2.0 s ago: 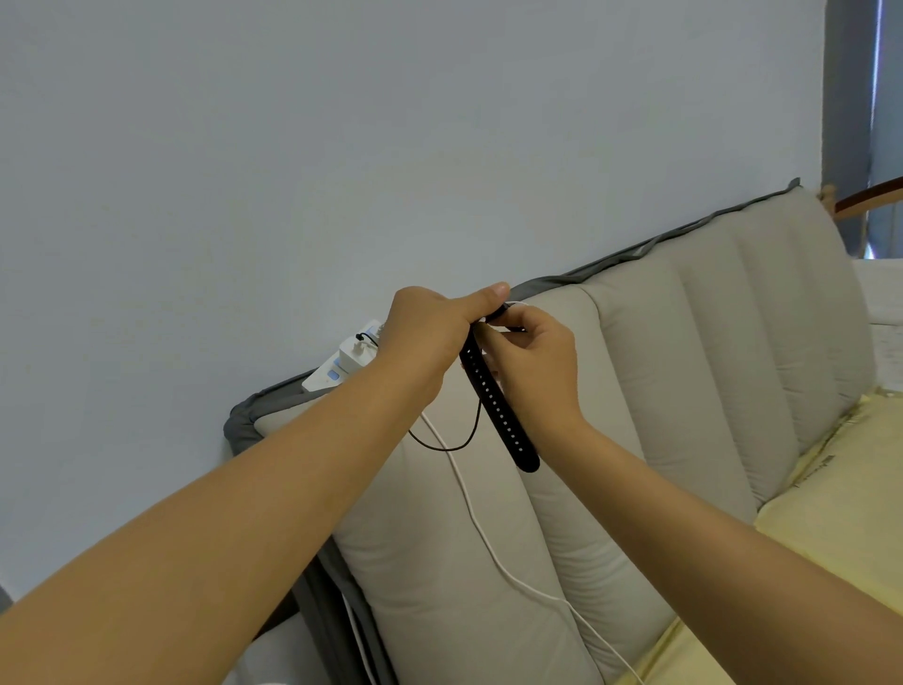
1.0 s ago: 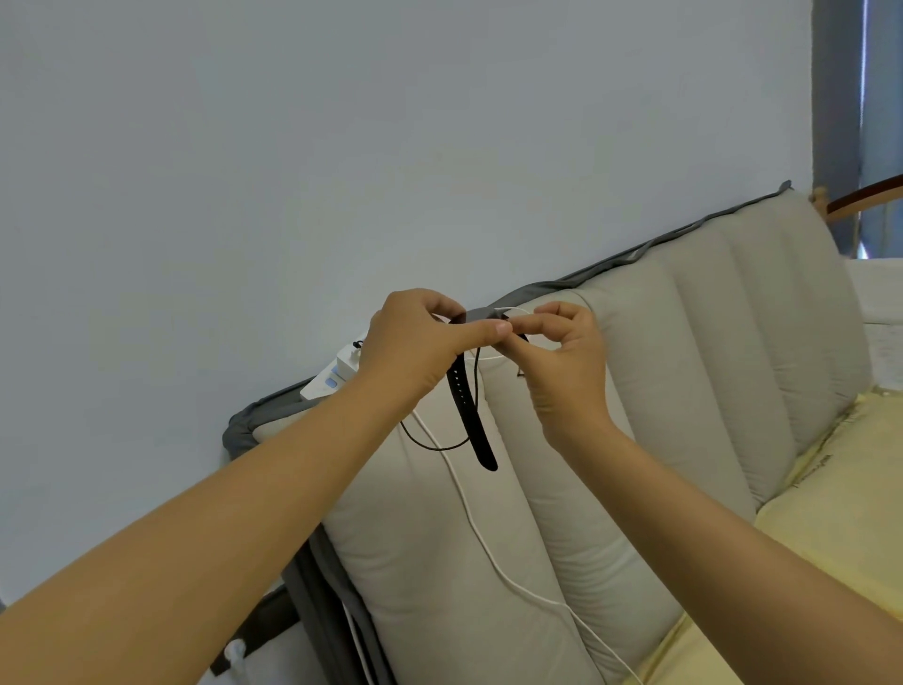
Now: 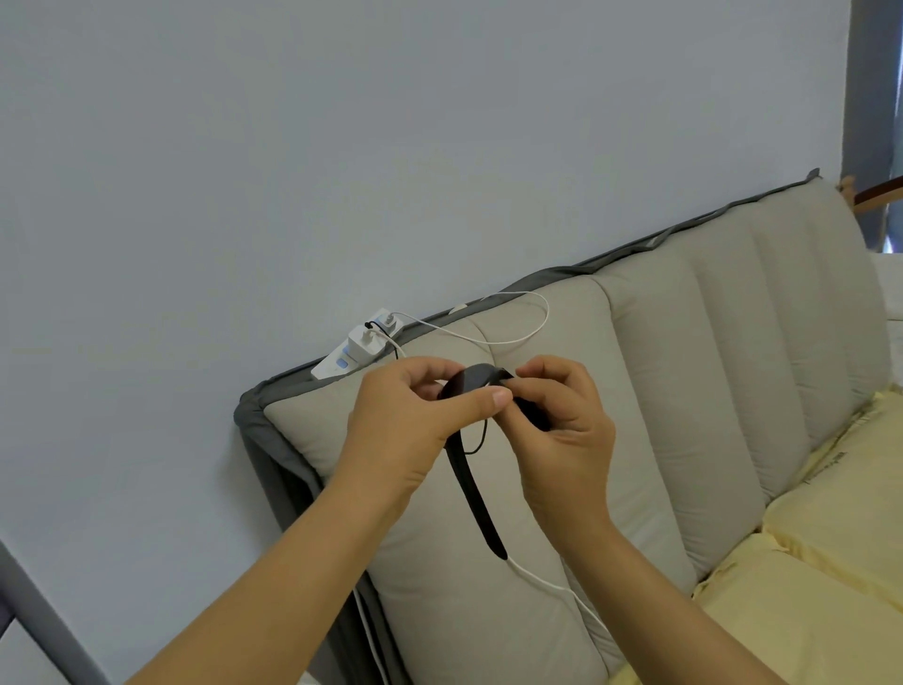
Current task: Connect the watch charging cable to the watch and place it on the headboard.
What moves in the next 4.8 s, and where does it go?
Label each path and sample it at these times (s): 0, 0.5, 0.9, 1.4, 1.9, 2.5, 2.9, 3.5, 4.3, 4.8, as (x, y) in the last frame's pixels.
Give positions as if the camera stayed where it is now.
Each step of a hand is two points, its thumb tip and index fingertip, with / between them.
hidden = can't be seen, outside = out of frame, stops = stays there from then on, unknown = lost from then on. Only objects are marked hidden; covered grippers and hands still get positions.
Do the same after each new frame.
black smartwatch: (477, 377) (467, 375) (466, 373) (466, 373) (475, 372) (471, 368) (469, 365) (461, 323) (342, 319) (330, 309)
black charging cable: (477, 449) (474, 441) (473, 440) (467, 447) (473, 443) (471, 445) (470, 448) (468, 423) (432, 414) (425, 402)
left hand: (521, 395)/(477, 362) (494, 391)/(469, 362) (492, 388)/(468, 360) (496, 382)/(472, 360) (501, 384)/(483, 363) (492, 373)/(472, 357) (493, 367)/(465, 353) (489, 333)/(463, 316) (373, 327)/(359, 315) (357, 314)/(342, 306)
right hand: (493, 392)/(492, 387) (483, 389)/(482, 391) (485, 388)/(479, 385) (486, 385)/(485, 383) (491, 383)/(492, 373) (485, 382)/(491, 380) (484, 384)/(500, 374) (485, 338)/(500, 303) (376, 324)/(378, 296) (364, 313)/(364, 295)

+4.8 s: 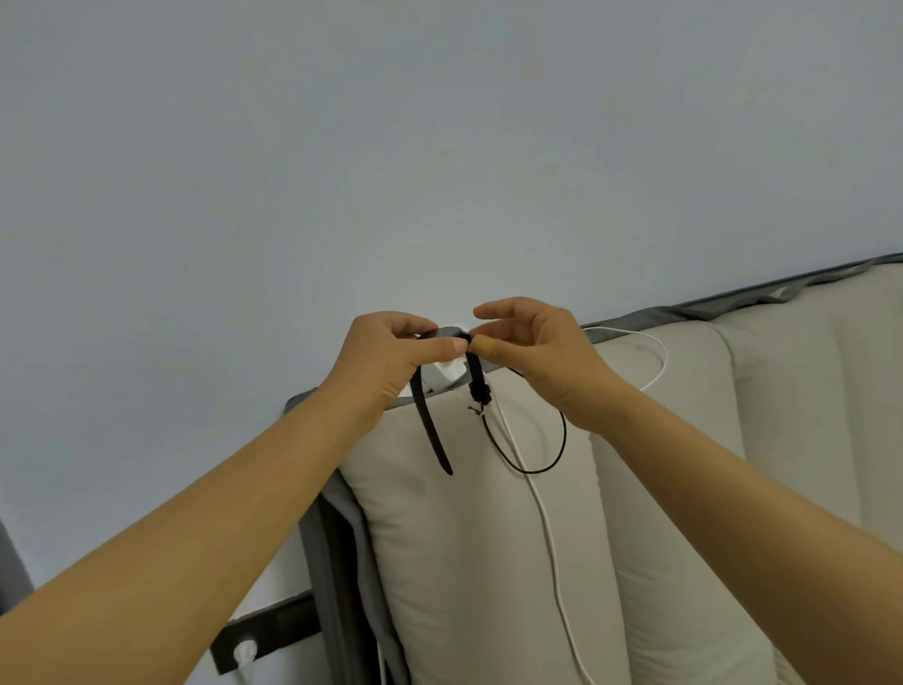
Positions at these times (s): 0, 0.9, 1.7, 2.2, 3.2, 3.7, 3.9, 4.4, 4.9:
black smartwatch: (446, 333) (368, 351) (365, 376) (368, 385) (356, 402) stops
black charging cable: (536, 472) (520, 398) (531, 399) (526, 395) (523, 452) (493, 465) (466, 474) (424, 484) (457, 478)
left hand: (462, 338)/(438, 322) (374, 358)/(369, 340) (365, 394)/(369, 374) (379, 403)/(374, 381) (410, 369)/(390, 332) (507, 385)/(475, 418) (440, 412)/(437, 407) (414, 433)/(389, 401) (443, 419)/(411, 372)
right hand: (472, 338)/(471, 314) (381, 362)/(376, 339) (391, 369)/(387, 361) (401, 341)/(400, 327) (516, 334)/(517, 330) (487, 417)/(486, 431) (452, 439)/(446, 440) (425, 487)/(421, 469) (463, 437)/(474, 415)

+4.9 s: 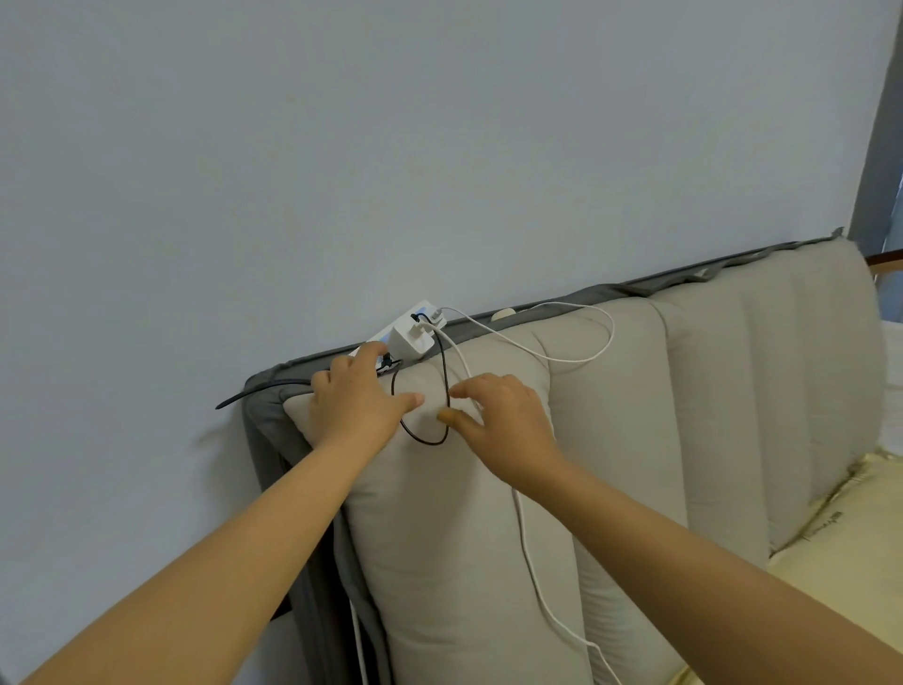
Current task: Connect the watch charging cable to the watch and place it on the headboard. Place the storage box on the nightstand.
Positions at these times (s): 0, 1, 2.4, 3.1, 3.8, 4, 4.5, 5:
left hand: (418, 388)/(384, 344) outside/(709, 614) outside outside outside outside outside outside
right hand: (440, 403)/(447, 383) outside/(788, 599) outside outside outside outside outside outside

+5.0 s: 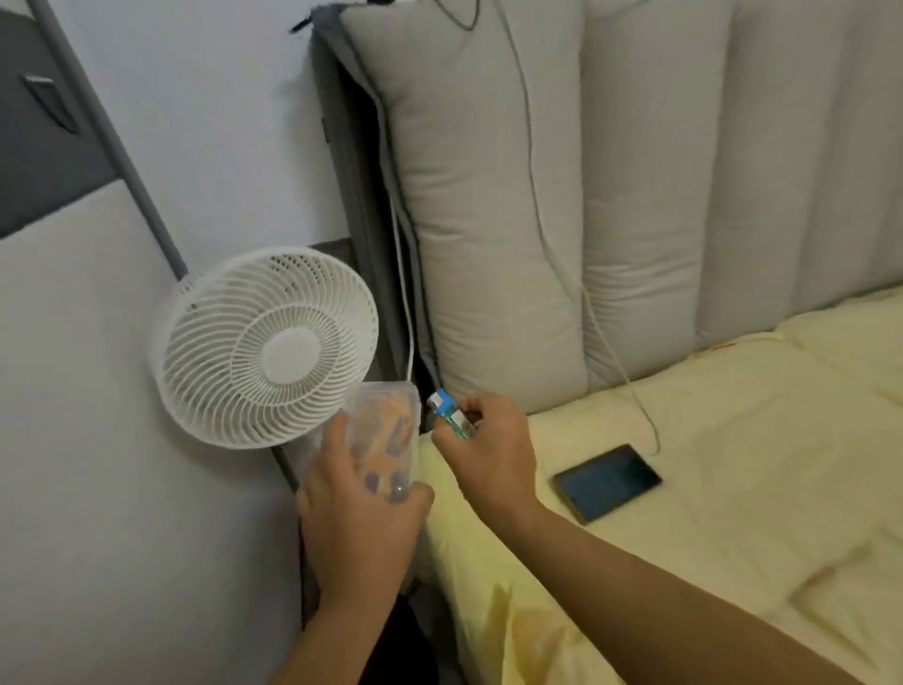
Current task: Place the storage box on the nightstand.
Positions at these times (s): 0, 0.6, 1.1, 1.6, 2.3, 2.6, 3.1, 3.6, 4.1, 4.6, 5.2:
small clear plastic case: (381, 435) outside outside outside (323, 603) stops
blue lighter: (453, 415) outside outside outside outside stops
blue plastic storage box: hidden outside outside outside outside outside outside outside (494, 554) (388, 610) (346, 616)
left hand: (424, 494)/(349, 417) outside outside outside outside outside outside (750, 450)/(680, 376) (345, 607)/(268, 547) (290, 641)/(226, 576) (234, 631)/(226, 562)
right hand: (440, 420)/(452, 418) outside outside outside outside outside outside outside (583, 458)/(589, 421) (479, 545)/(491, 511) (408, 555)/(409, 521)

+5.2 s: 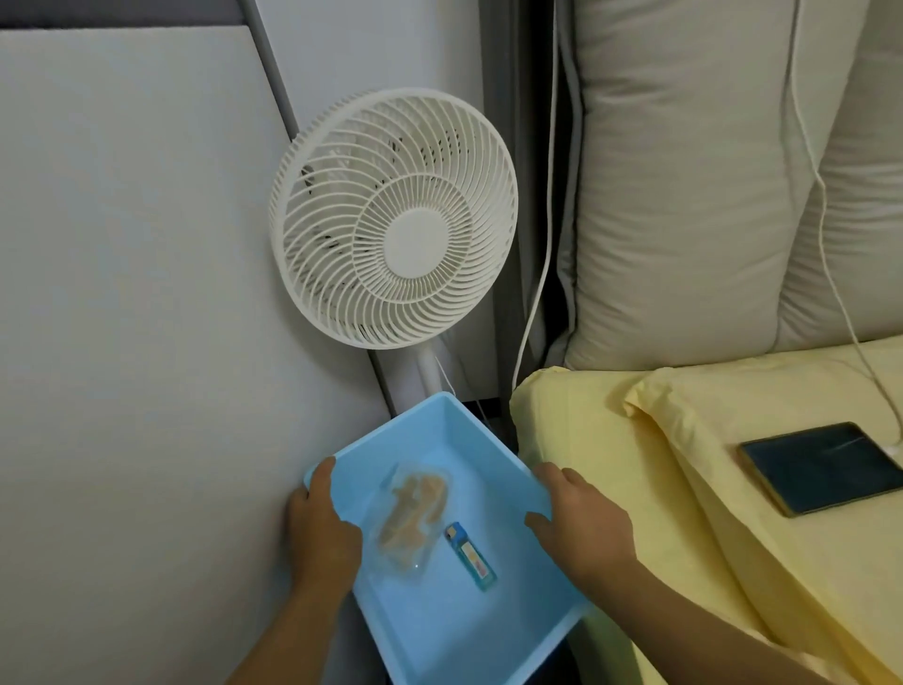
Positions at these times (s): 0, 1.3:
left hand: (334, 534)/(328, 461) (436, 558)/(406, 502)
right hand: (530, 499)/(531, 461) (495, 557)/(518, 511)

